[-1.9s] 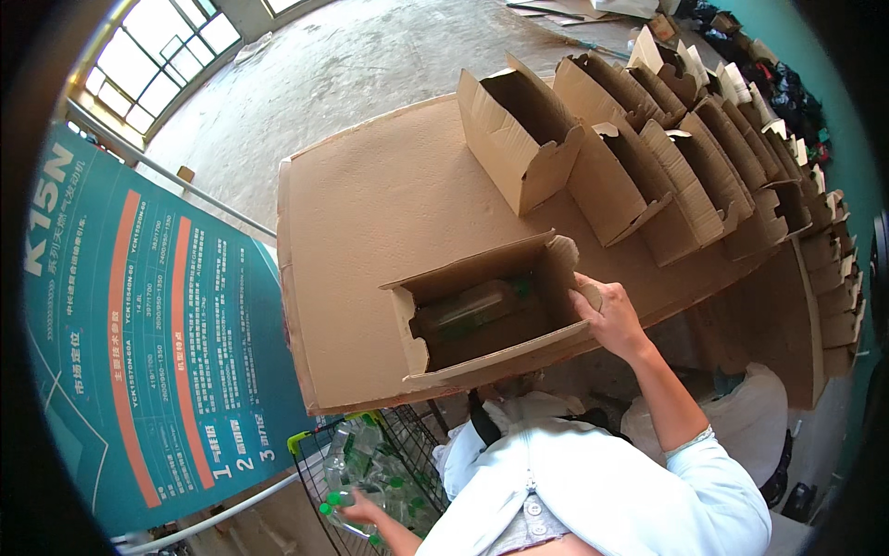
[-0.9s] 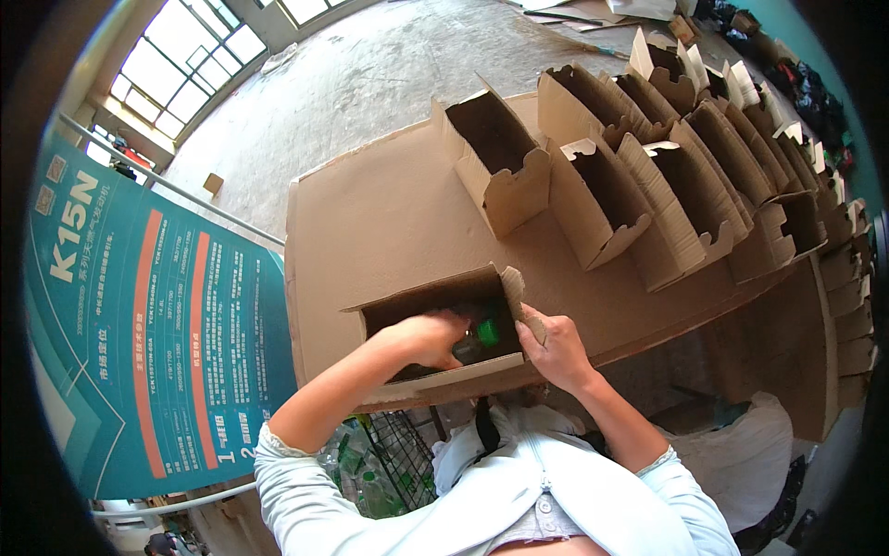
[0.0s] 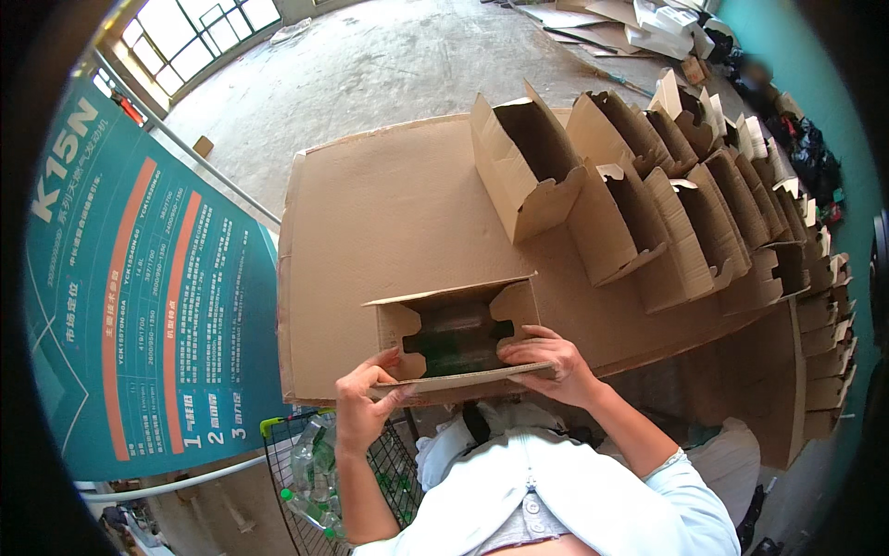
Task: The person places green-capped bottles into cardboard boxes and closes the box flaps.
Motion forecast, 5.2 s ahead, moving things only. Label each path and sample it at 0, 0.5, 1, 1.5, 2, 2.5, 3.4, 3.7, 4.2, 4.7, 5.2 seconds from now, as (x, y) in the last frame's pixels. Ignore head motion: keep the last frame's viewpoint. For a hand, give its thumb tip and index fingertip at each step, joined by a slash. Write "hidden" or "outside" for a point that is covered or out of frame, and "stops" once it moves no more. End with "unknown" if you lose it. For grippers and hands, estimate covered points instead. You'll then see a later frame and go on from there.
brown cardboard box: (456, 335) (456, 334) (455, 324) (367, 265) (351, 219) (302, 167) stops
brown cardboard box: (526, 164) (526, 164) (526, 164) (526, 164) (526, 164) (526, 164) (479, 186) (441, 265) (461, 334) (454, 331) (481, 341)
clear green-capped bottle: hidden hidden hidden hidden hidden hidden hidden hidden hidden (287, 480) (367, 338)
left hand: (416, 384)/(398, 389) (420, 356)/(399, 319) (439, 394)/(440, 324) (410, 319)/(373, 288) (382, 259)/(347, 239) (324, 177)/(296, 170) (277, 404)/(270, 399) (333, 470)/(325, 470) (371, 491)/(348, 484) (284, 470)/(272, 477) (398, 388)/(364, 305)
right hand: (510, 378)/(505, 365) (502, 332)/(500, 293) (525, 347)/(500, 303) (414, 222)/(361, 207) (385, 204)/(392, 197) (371, 252)/(374, 232) (499, 210)/(500, 195) (496, 305)/(498, 295) (533, 374)/(531, 369) (530, 358)/(528, 355) (537, 379)/(534, 382)

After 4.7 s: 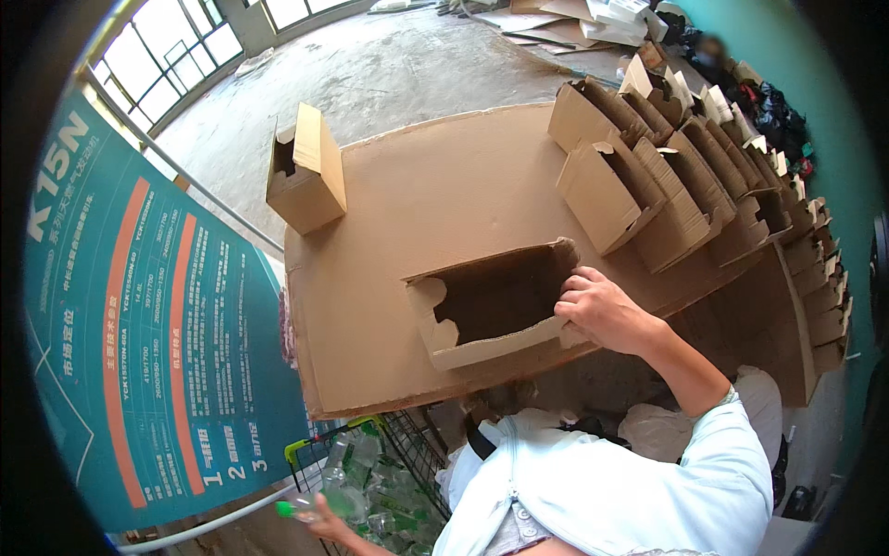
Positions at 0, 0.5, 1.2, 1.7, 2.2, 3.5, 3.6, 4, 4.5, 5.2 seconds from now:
brown cardboard box: (493, 304) (520, 307) (513, 311) (512, 309) (506, 308) (503, 309) (507, 306) (511, 298) stops
clear green-capped bottle: (322, 506) (438, 297) (481, 301) (497, 302) (497, 302) (497, 302) (497, 302) hidden hidden hidden
clear green-capped bottle: hidden hidden hidden hidden hidden (310, 454) (366, 333) (523, 319) (512, 338) hidden
left hand: (318, 495)/(306, 504) (479, 340)/(432, 264) (497, 301)/(498, 288) (401, 357)/(406, 350) (418, 492)/(405, 490) (340, 503)/(297, 421) (417, 396)/(371, 287) (525, 346)/(516, 306) (503, 352)/(506, 342) (484, 343)/(454, 283)
right hand: (568, 318)/(566, 315) (578, 336)/(578, 337) (566, 349)/(567, 350) (570, 338)/(575, 339) (573, 337)/(577, 336) (566, 339)/(569, 341) (566, 338)/(569, 339) (574, 340)/(585, 337) (572, 343)/(577, 342) (565, 334)/(583, 264)

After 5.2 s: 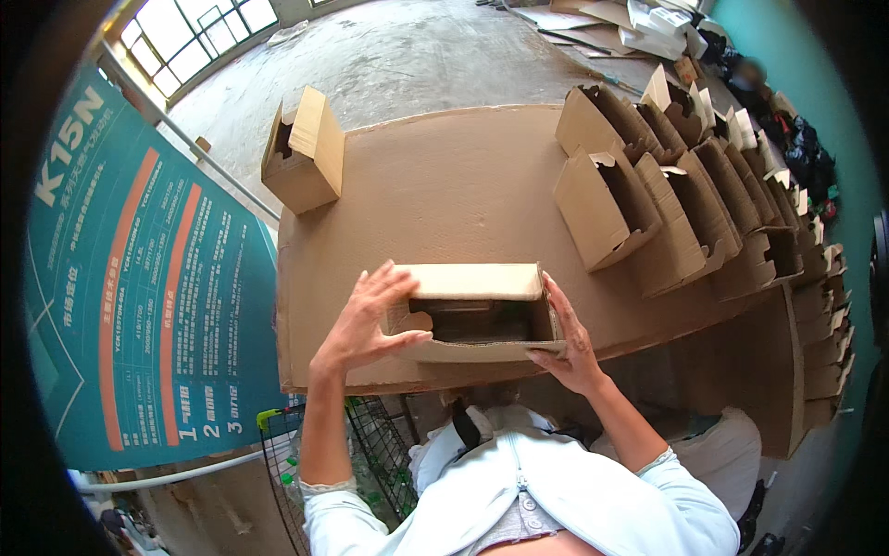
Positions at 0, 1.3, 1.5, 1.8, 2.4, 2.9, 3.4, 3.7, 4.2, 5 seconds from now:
brown cardboard box: (472, 311) (442, 299) (407, 285) (397, 263) (364, 144) (362, 134) (355, 140) stops
small brown cardboard box: (606, 207) (606, 207) (606, 207) (606, 207) (606, 207) (606, 207) (540, 217) (440, 318) (443, 333) (464, 340)
left hand: (433, 348)/(417, 284) (436, 369)/(416, 302) (429, 360)/(393, 300) (442, 332)/(409, 285) (399, 175)/(365, 161) (377, 158)/(347, 137) (278, 378)/(263, 369) (373, 480)/(359, 482) (395, 472)/(378, 475) (396, 392)/(372, 309)
right hand: (523, 353)/(551, 283) (523, 309)/(493, 254) (478, 244)/(427, 225) (446, 217)/(394, 207) (453, 253)/(426, 206) (607, 256)/(625, 204) (559, 266)/(558, 253) (492, 346)/(493, 344) (492, 364)/(493, 358) (507, 368)/(511, 371)

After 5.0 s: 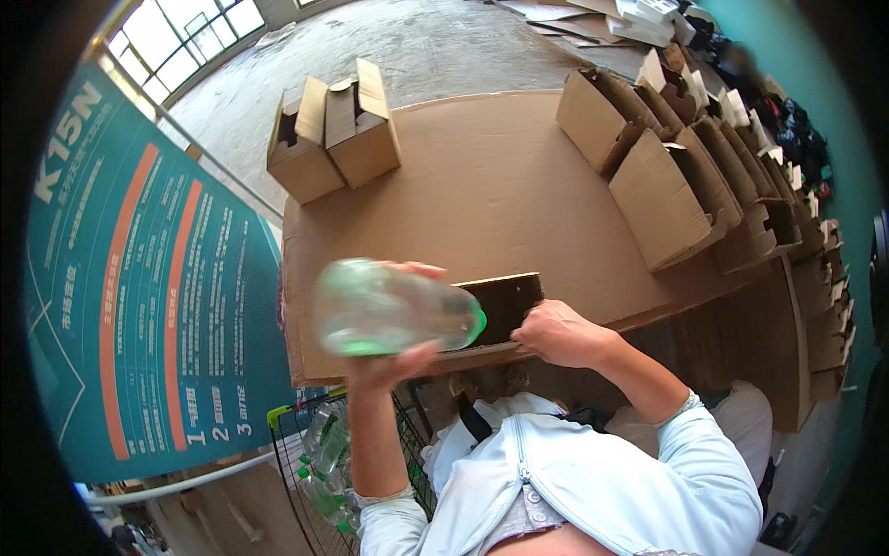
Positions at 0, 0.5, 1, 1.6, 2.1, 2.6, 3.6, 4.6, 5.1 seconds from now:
small brown cardboard box: (486, 314) (475, 322) (481, 311) (470, 315) (474, 315) (475, 315) (310, 261) (291, 230) (291, 230)
brown cardboard box: (672, 197) (672, 197) (672, 197) (672, 197) (672, 197) (672, 197) (672, 197) (670, 203) (530, 261)
clear green-capped bottle: (396, 310) (490, 326) (484, 322) (484, 322) (484, 322) hidden hidden hidden hidden
left hand: (433, 359)/(402, 276) (499, 341)/(468, 317) (446, 367)/(414, 299) (446, 355)/(435, 325) (433, 357)/(426, 337) (457, 355)/(441, 311) (330, 285)/(295, 267) (318, 314)/(292, 302) (346, 455)/(337, 456)
right hand: (530, 341)/(534, 344) (521, 348)/(533, 343) (540, 347)/(546, 270) (530, 331)/(526, 287) (540, 321)/(539, 277) (533, 325)/(531, 312) (345, 236)/(307, 213) (670, 219)/(682, 195) (583, 297)/(571, 286)

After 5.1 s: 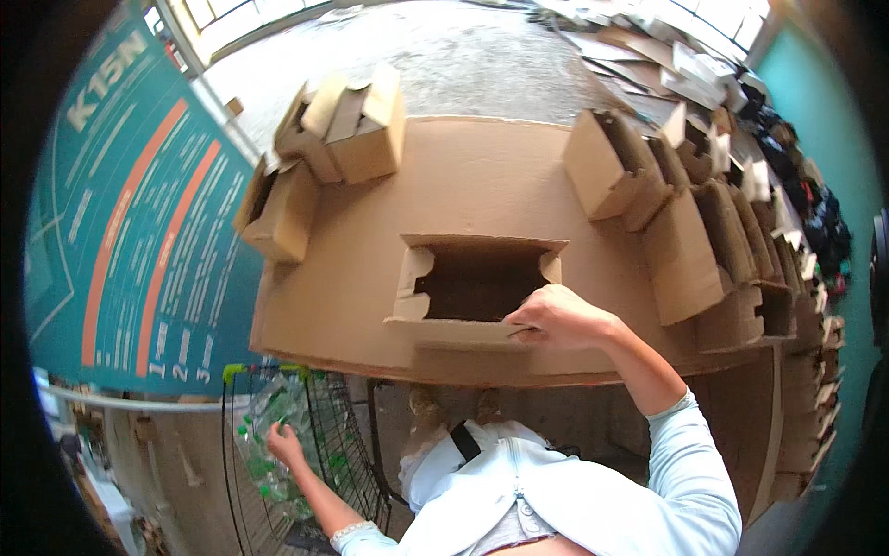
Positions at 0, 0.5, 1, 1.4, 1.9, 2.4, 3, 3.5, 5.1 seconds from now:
brown cardboard box: (476, 291) (395, 302) (403, 317) (395, 311) (391, 311) (401, 319) (401, 311) (405, 308) (400, 313)
clear green-capped bottle: hidden hidden hidden hidden (181, 337) (401, 297) (420, 317) stops
clear green-capped bottle: hidden hidden hidden hidden hidden hidden hidden (291, 400) (412, 343)
left hand: (285, 427)/(277, 424) (334, 483)/(319, 486) (345, 486)/(334, 484) (318, 496)/(314, 494) (155, 394)/(149, 389) (372, 279)/(364, 276) (330, 307)/(346, 291) (301, 420)/(283, 405) (387, 365)/(393, 339)
right hand: (518, 339)/(510, 326) (448, 355)/(444, 341) (444, 373)/(448, 360) (438, 367)/(440, 355) (439, 369)/(440, 356) (427, 374)/(439, 368) (433, 367)/(440, 360) (436, 376)/(442, 362) (435, 370)/(446, 368)

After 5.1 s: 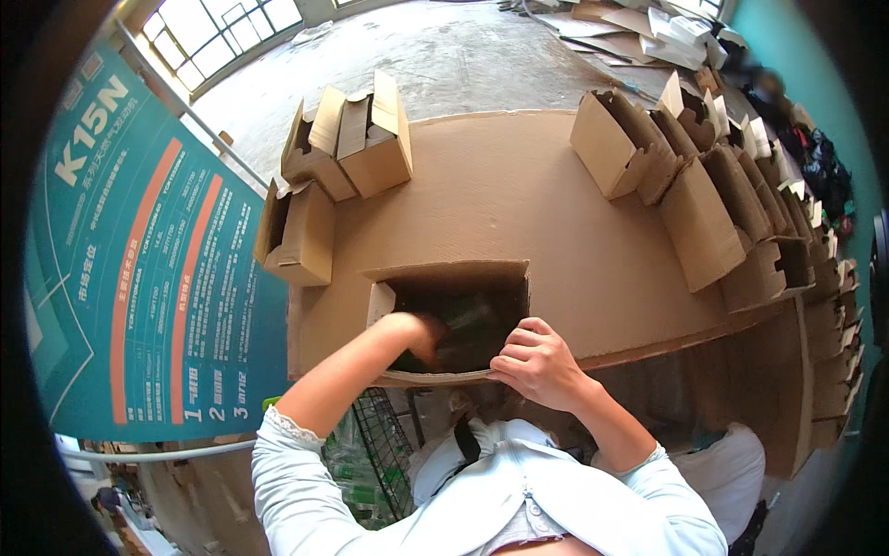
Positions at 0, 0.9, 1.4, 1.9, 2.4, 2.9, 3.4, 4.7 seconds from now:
brown cardboard box: (449, 322) (447, 315) (448, 309) (451, 311) (446, 312) (446, 317) (415, 290) (427, 120)
clear green-capped bottle: (463, 314) (458, 318) (466, 316) (482, 309) hidden hidden hidden hidden
left hand: (433, 375)/(433, 347) (422, 364)/(421, 353) (461, 334)/(460, 318) (449, 334)/(450, 308) (380, 324)/(358, 284) (418, 339)/(419, 276) (425, 376)/(408, 309) (453, 133)/(421, 120)
right hand: (490, 372)/(500, 369) (487, 368)/(493, 365) (486, 372)/(495, 367) (491, 370)/(484, 353) (502, 333)/(517, 291) (499, 369)/(497, 293) (482, 272)/(429, 246) (604, 248)/(614, 196)

